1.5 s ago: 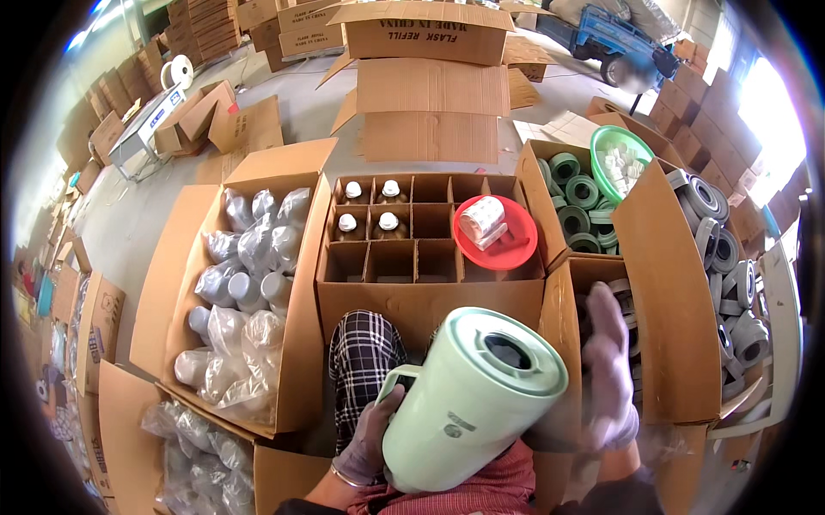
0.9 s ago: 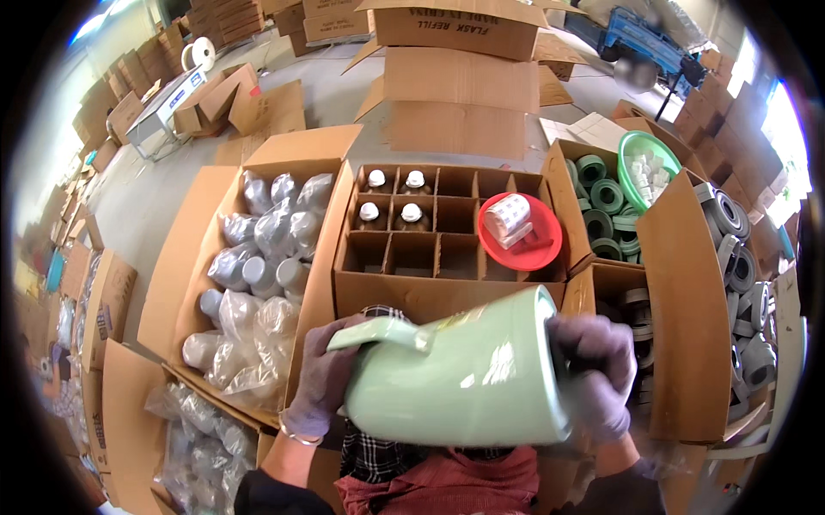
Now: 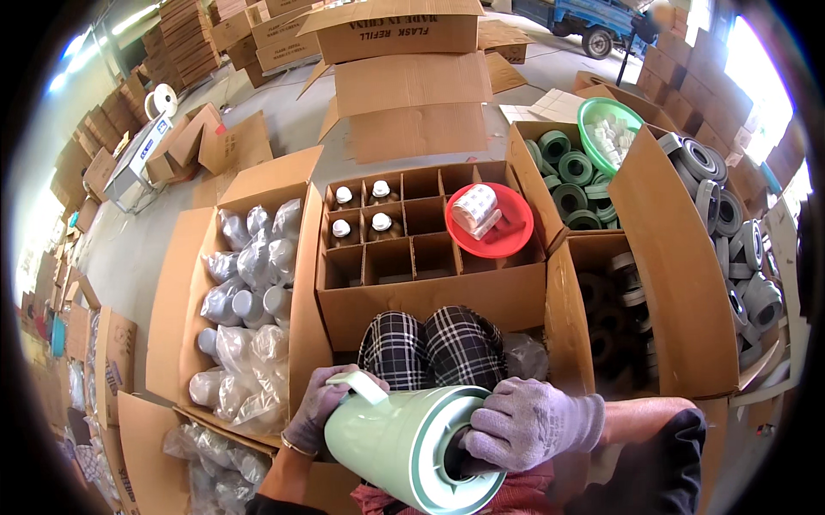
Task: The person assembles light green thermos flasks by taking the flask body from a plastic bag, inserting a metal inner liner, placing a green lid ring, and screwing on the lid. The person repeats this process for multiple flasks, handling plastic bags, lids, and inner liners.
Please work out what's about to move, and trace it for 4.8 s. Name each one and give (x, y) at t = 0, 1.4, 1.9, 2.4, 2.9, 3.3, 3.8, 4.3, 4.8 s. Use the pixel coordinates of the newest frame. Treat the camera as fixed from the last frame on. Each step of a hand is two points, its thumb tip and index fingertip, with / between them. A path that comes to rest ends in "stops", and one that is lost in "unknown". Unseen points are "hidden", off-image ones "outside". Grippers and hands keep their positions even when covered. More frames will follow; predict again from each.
light green thermos flask with cap: (410, 444) (435, 419) (429, 414) (437, 421) stops
clear plastic bag: hidden hidden hidden hidden hidden hidden (650, 494) (662, 470) (482, 211)
left hand: (353, 383)/(375, 386) (424, 441)/(370, 376) (397, 427)/(355, 369) (325, 315)/(330, 303) (434, 290)/(429, 291) (410, 287)/(411, 286) (393, 258)/(398, 258) (424, 275)/(429, 270) (464, 309)/(445, 234)
right hand: (479, 449)/(468, 435) (511, 357)/(504, 344) (541, 304)/(538, 292) (512, 373)/(530, 348) (522, 342)/(522, 347) (525, 435)/(528, 425) (649, 492)/(651, 500) (679, 449)/(676, 454) (532, 136)/(502, 133)

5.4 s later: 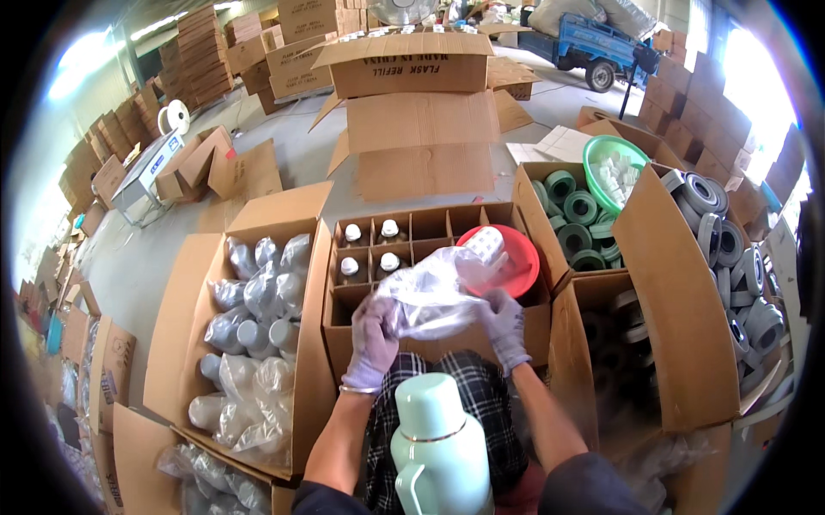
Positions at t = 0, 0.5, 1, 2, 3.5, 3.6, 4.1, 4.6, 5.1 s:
light green thermos flask with cap: (440, 451) (440, 451) (453, 465) (706, 485) (659, 485) (659, 485) hidden hidden hidden
clear plastic bag: (436, 294) (430, 377) (453, 445) (717, 479) (668, 472) (668, 472) hidden hidden hidden
light green thermos flask body: hidden hidden hidden hidden hidden hidden (716, 493) (540, 442) (402, 412)
light green cup lid: hidden hidden hidden hidden (647, 513) outside hidden outside (640, 446)
left hand: (388, 305)/(397, 303) (421, 514)/(425, 503) outside (525, 506)/(533, 481) (552, 483)/(553, 466) (547, 478)/(549, 461) (584, 469)/(586, 452) (488, 374)/(493, 357) (358, 312)/(366, 302)
right hand: (471, 309)/(475, 300) (484, 442)/(489, 430) outside/(511, 506) (694, 499)/(705, 494) outside/(657, 505) outside/(654, 505) unknown

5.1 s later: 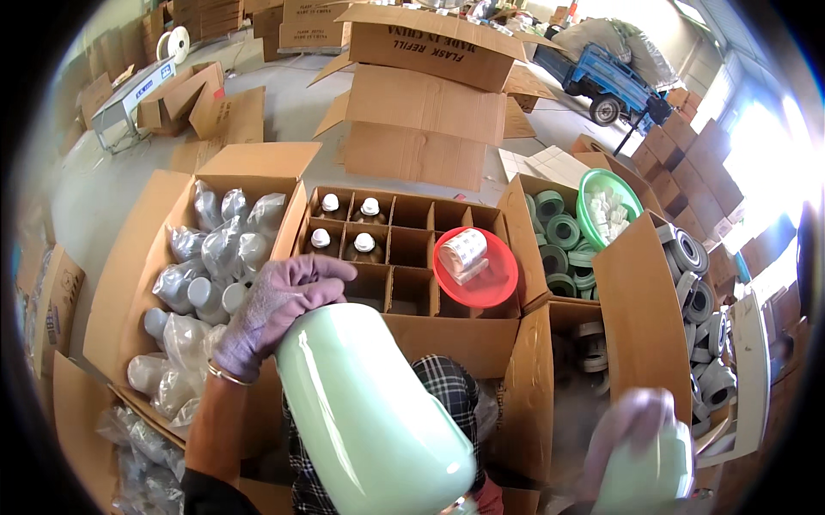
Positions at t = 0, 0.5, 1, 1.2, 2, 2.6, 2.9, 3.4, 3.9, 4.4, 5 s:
light green thermos flask body: (371, 412) (392, 416) (397, 432) (397, 432) (346, 497) (325, 478) (333, 463) (344, 429) (342, 423) (378, 446) (373, 432)
light green cup lid: (644, 474) (481, 284) stops
silver inner liner with white cap: (365, 248) (365, 248) (362, 240) (363, 263) (279, 459) (351, 475) (370, 466) (424, 402) (454, 457) (393, 395) (403, 419)
left hand: (347, 300)/(355, 289) (365, 474)/(363, 444) (364, 352)/(370, 338) (307, 267)/(348, 259) (279, 470)/(268, 440) (309, 461)/(308, 433) (321, 453)/(317, 432) (317, 440)/(317, 428) (288, 414)/(282, 402) (401, 415)/(369, 405) (420, 454)/(390, 423)
right hand: (636, 452)/(595, 396) (398, 262)/(399, 238) (369, 246)/(373, 221) (392, 277)/(400, 234) outside outside/(349, 472) outside/(366, 470) (447, 503)/(441, 392) (446, 511)/(478, 419) (445, 487)/(448, 461) (552, 288)/(555, 278)

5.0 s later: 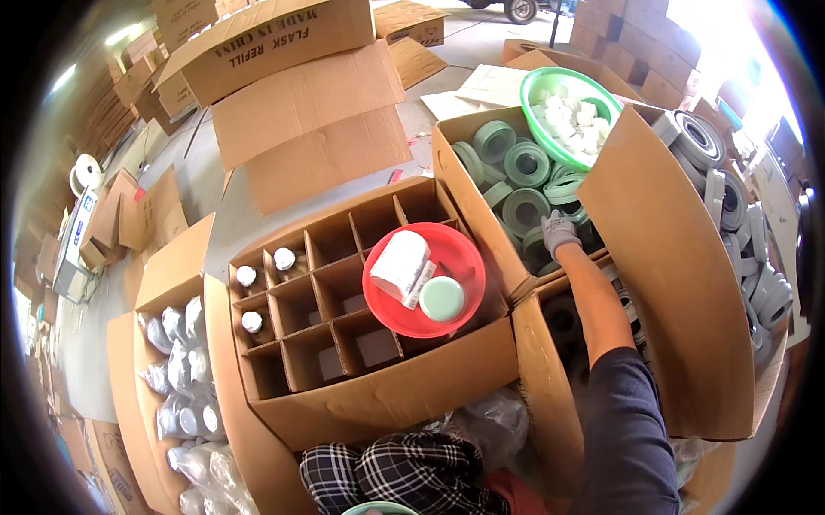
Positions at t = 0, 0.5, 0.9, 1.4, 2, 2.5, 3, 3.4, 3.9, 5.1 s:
light green thermos flask body: (380, 510) outside stops
green lid ring with black center: (544, 247) (434, 290) (283, 483) (281, 513) (338, 493) outside outside (229, 514) (321, 493) (378, 507)
left hand: outside (385, 498)/(329, 452) outside/(267, 454) outside/(244, 488) outside outside/(211, 495) unknown
right hand: (546, 232)/(545, 218) (465, 296)/(459, 250) (342, 487)/(287, 482) (349, 512)/outside (330, 498)/(284, 418) (340, 497)/(265, 510) outside/(192, 474) (334, 492)/(324, 454) (332, 497)/(325, 439) outside/(356, 459)

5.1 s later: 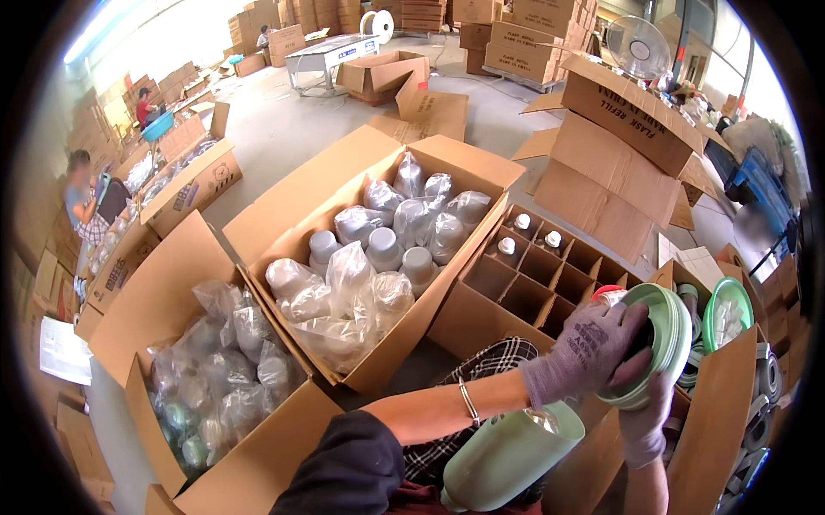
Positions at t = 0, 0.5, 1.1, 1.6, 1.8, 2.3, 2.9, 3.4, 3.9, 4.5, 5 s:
green lid ring with black center: (644, 345) (652, 359) (658, 352) (671, 349) (656, 394) (661, 400) (622, 435) (660, 369) (606, 299) (564, 314) (554, 404)
left hand: (640, 360)/(642, 316) (647, 366)/(658, 310) (642, 372)/(652, 298) (661, 345)/(666, 323) (633, 411)/(658, 349) (654, 412)/(666, 356) (628, 451)/(658, 417) (624, 423)/(653, 405) (589, 311)/(588, 282) (555, 341)/(548, 293) (542, 420)/(554, 406)
right hand: (647, 358)/(645, 323) (636, 411)/(694, 315) (710, 381)/(654, 349) (630, 441)/(709, 313) (688, 415)/(687, 329) (618, 479)/(689, 354) (570, 470)/(602, 472) (711, 376)/(678, 329) (642, 332)/(675, 293) (622, 348)/(620, 326) (577, 420)/(571, 401)

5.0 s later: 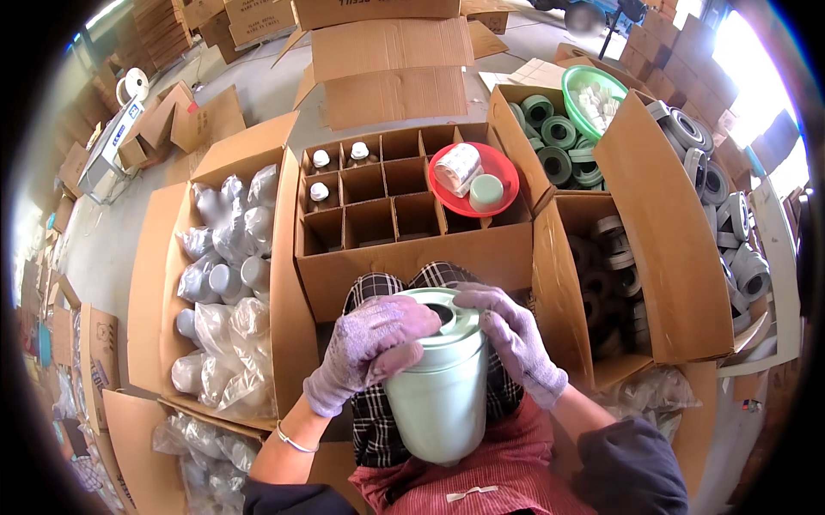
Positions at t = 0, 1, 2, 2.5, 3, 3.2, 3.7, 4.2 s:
light green thermos flask body: (437, 393) (494, 442) (503, 388) (502, 367) (504, 355) (500, 364) (490, 332) (352, 188)
green lid ring with black center: (436, 322) (574, 422) (579, 364) (582, 357) (584, 339) (574, 340) (564, 305) (317, 106)
left hand: (428, 353)/(432, 329) (443, 409)/(449, 406) (454, 368)/(464, 354) (483, 387)/(485, 373) (464, 359)/(459, 348) (431, 348)/(435, 344) (414, 333)/(409, 325) (330, 252)/(334, 227)
right hand: (480, 317)/(460, 301) (574, 382)/(564, 379) (597, 357)/(569, 317) (592, 326)/(559, 299) (576, 322)/(558, 283) (605, 359)/(570, 274) (570, 297)/(537, 252) (480, 205)/(480, 173)

